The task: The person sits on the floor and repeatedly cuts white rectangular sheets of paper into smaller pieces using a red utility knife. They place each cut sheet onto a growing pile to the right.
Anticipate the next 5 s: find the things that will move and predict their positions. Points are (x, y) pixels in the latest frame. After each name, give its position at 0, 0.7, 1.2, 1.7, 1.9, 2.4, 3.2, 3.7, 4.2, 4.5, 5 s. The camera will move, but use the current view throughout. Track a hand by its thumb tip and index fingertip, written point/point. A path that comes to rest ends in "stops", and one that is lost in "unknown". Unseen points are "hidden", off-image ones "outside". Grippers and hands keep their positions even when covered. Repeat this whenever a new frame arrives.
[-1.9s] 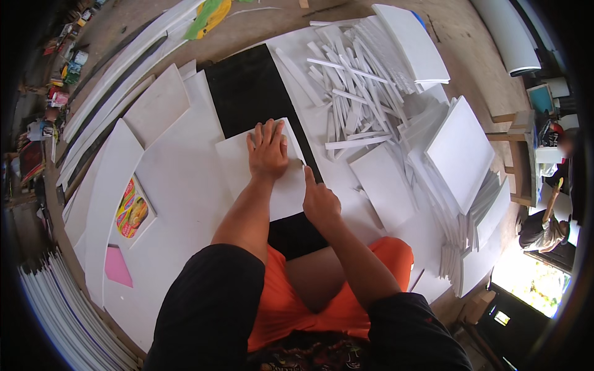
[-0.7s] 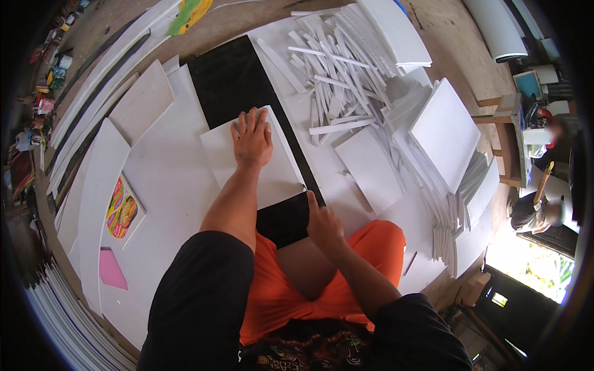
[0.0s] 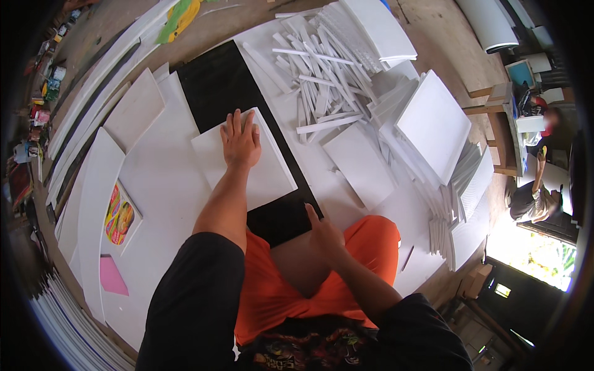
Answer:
red utility knife: (307, 206) (300, 142) (338, 53) (277, 141) (284, 141) (272, 136) (289, 152) (351, 112) (462, 122) (490, 186) (469, 261)
white rectangular sheet: (244, 160) (263, 185) (254, 160) (252, 158) (259, 159) (247, 157) (248, 148) (298, 96) (433, 77) (491, 144) (483, 230)
thin white offcut strip: hidden (291, 174) (327, 63) hidden hidden hidden hidden hidden hidden hidden hidden
left hand: (256, 130)/(251, 112) (277, 124)/(269, 136) (268, 102)/(259, 114) (259, 158)/(249, 140) (265, 159)/(256, 143) (255, 157)/(244, 138) (240, 158)/(212, 161) (264, 111)/(239, 113) (399, 95)/(380, 74) (469, 153)/(465, 126) (466, 247)/(471, 225)
right hand: (315, 229)/(313, 204) (288, 153)/(293, 153) (332, 58)/(340, 51) (266, 157)/(282, 152) (273, 156)/(288, 143) (264, 153)/(278, 145) (279, 164)/(291, 157) (336, 127)/(347, 110) (449, 123)/(453, 125) (483, 179)/(481, 184) (468, 253)/(466, 257)

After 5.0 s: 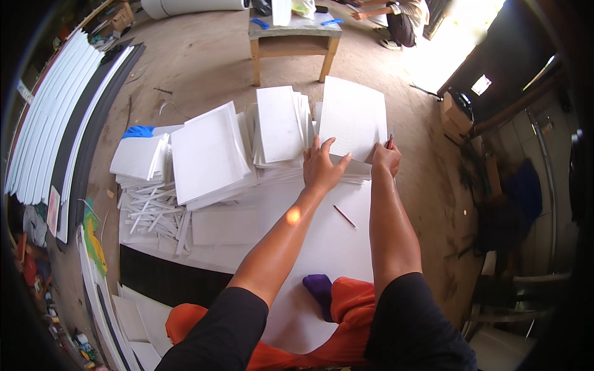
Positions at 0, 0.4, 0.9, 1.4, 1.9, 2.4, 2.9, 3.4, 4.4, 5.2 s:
red utility knife: (390, 143) (379, 139) (245, 129) (226, 144) (168, 176) (178, 255) (208, 260) (194, 267) (172, 265) (171, 266)
white rectangular sheet: (353, 119) (350, 130) (347, 136) stops
white rectangular sheet: (208, 152) (208, 152) (208, 152) (195, 160) (145, 227) (174, 286) (195, 289) (190, 295) stops
left hand: (348, 157)/(330, 139) (351, 162)/(332, 146) (241, 148)/(237, 141) (186, 189)/(173, 192) (128, 256)/(127, 243) (150, 292)/(163, 303) (182, 296)/(181, 307) (180, 299)/(175, 310) (180, 274)/(169, 269) (181, 274)/(169, 268)
right hand: (377, 143)/(384, 145) (370, 143)/(377, 139) (244, 142)/(250, 139) (230, 154)/(237, 153) (160, 188)/(166, 186) (181, 269)/(187, 258) (212, 274)/(212, 256) (204, 280)/(200, 266) (185, 270)/(174, 260) (182, 274)/(172, 263)

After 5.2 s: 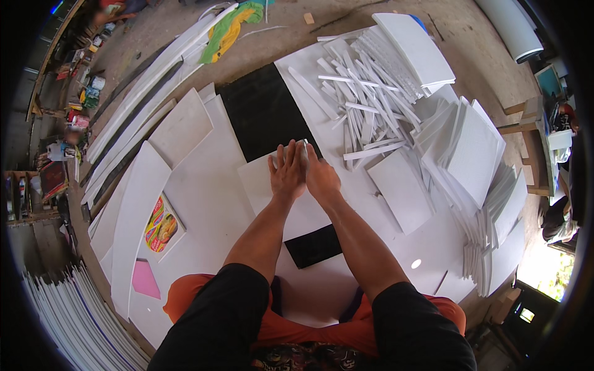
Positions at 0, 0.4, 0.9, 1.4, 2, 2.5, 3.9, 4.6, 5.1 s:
red utility knife: (307, 147) (305, 146) (310, 156) (316, 171) (324, 187) (331, 205) (333, 161) (399, 151) (381, 133)
white rectangular sheet: (286, 189) (284, 191) (285, 191) (283, 191) (283, 189) (285, 189) (322, 211) (302, 194) (309, 203)
thin white offcut strip: hidden hidden hidden hidden hidden hidden (337, 218) (366, 177) hidden
left hand: (304, 163)/(298, 143) (303, 162)/(298, 143) (303, 161)/(298, 144) (301, 160)/(298, 142) (300, 159)/(298, 142) (299, 159)/(297, 141) (315, 150)/(310, 163) (265, 131)/(269, 144) (278, 134)/(277, 151)
right hand: (310, 166)/(310, 145) (307, 161)/(310, 144) (316, 178)/(317, 159) (324, 192)/(324, 173) (333, 210)/(330, 189) (338, 229)/(337, 207) (317, 179)/(329, 174) (387, 144)/(385, 151) (365, 139)/(366, 143)

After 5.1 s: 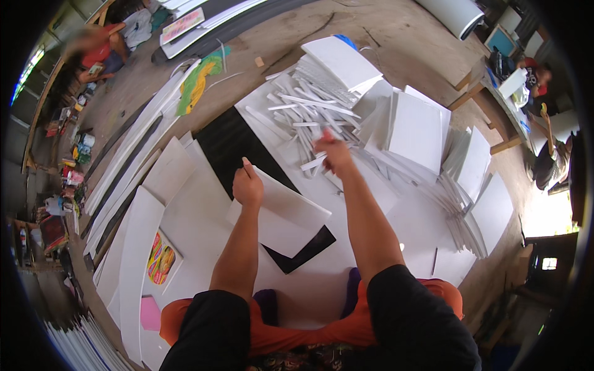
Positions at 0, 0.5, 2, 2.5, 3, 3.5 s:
red utility knife: (327, 139) (377, 151) (480, 250) (433, 169) (426, 160) (323, 154)
white rectangular sheet: (281, 211) (333, 153) (486, 212) (491, 214) stops
white rectangular sheet: (416, 132) (416, 132) (416, 132) (418, 131) (390, 113) (261, 142)
left hand: (245, 159)/(248, 175) (303, 130)/(277, 119) (452, 200)/(449, 189) (391, 147)/(374, 135) (358, 141)/(348, 131) (262, 176)/(259, 173)
right hand: (314, 147)/(317, 151) (366, 166)/(372, 167) (475, 242)/(479, 251) (428, 172)/(435, 171) (410, 158)/(410, 159) (306, 164)/(307, 161)

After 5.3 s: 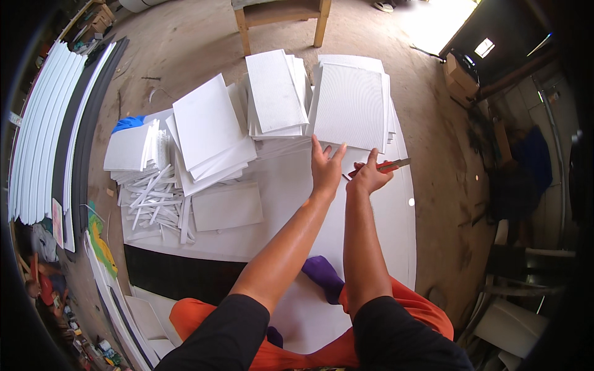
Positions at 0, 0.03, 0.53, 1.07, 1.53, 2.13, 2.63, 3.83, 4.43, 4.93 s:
red utility knife: (384, 167) (383, 165) (355, 175) (260, 189) (263, 201) (307, 148) (386, 144) (308, 190) (212, 238) (228, 337)
narrower white rectangular sheet: (227, 206) (227, 206) (227, 206) (223, 208) (208, 226) (233, 115) (356, 97) stops
thin red pencil: (345, 177) (345, 177) (345, 177) (345, 177) (345, 177) (345, 177) (345, 177) (290, 185) (196, 243) (221, 347)
left hand: (343, 144)/(313, 137) (344, 143)/(314, 136) (305, 176)/(294, 171) (231, 216)/(232, 224) (218, 236)/(218, 229) (239, 159)/(219, 153) (343, 128)/(327, 114) (296, 187)/(293, 186) (207, 242)/(205, 240) (229, 340)/(230, 341)
right hand: (373, 147)/(381, 154) (372, 147)/(378, 153) (340, 172)/(338, 176) (257, 198)/(264, 177) (254, 208)/(256, 204) (289, 149)/(291, 141) (378, 132)/(377, 134) (297, 196)/(300, 196) (212, 247)/(216, 246) (233, 340)/(236, 339)

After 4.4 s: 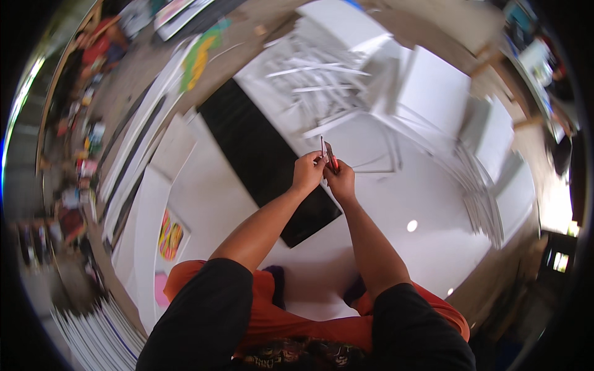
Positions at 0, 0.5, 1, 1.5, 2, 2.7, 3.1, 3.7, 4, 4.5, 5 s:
red utility knife: (332, 160) (227, 236) (209, 266) (236, 192) (332, 129) (442, 137) (449, 126) (324, 92) (301, 139) (299, 149) (288, 160)
white rectangular sheet: (433, 93) (433, 93) (433, 93) (433, 93) (433, 93) (434, 91) (426, 81) (261, 113) (262, 157) (268, 166) (261, 175)
thin red pencil: (323, 150) (214, 238) (194, 268) (196, 273) stops
left hand: (325, 158)/(323, 155) (224, 239)/(221, 238) (203, 269)/(204, 272) (225, 196)/(228, 199) (305, 124)/(308, 132) (407, 102)/(388, 92) (393, 83)/(387, 79) (200, 122)/(209, 135) (245, 176)/(247, 180) (263, 191)/(256, 197) (263, 198)/(254, 205)
right hand: (325, 167)/(326, 169) (228, 243)/(231, 244) (212, 270)/(214, 271) (232, 200)/(232, 198) (316, 124)/(317, 123) (436, 127)/(441, 138) (446, 105)/(451, 115) (306, 102)/(316, 100) (288, 149)/(299, 153) (295, 163)/(306, 154) (288, 169)/(291, 160)

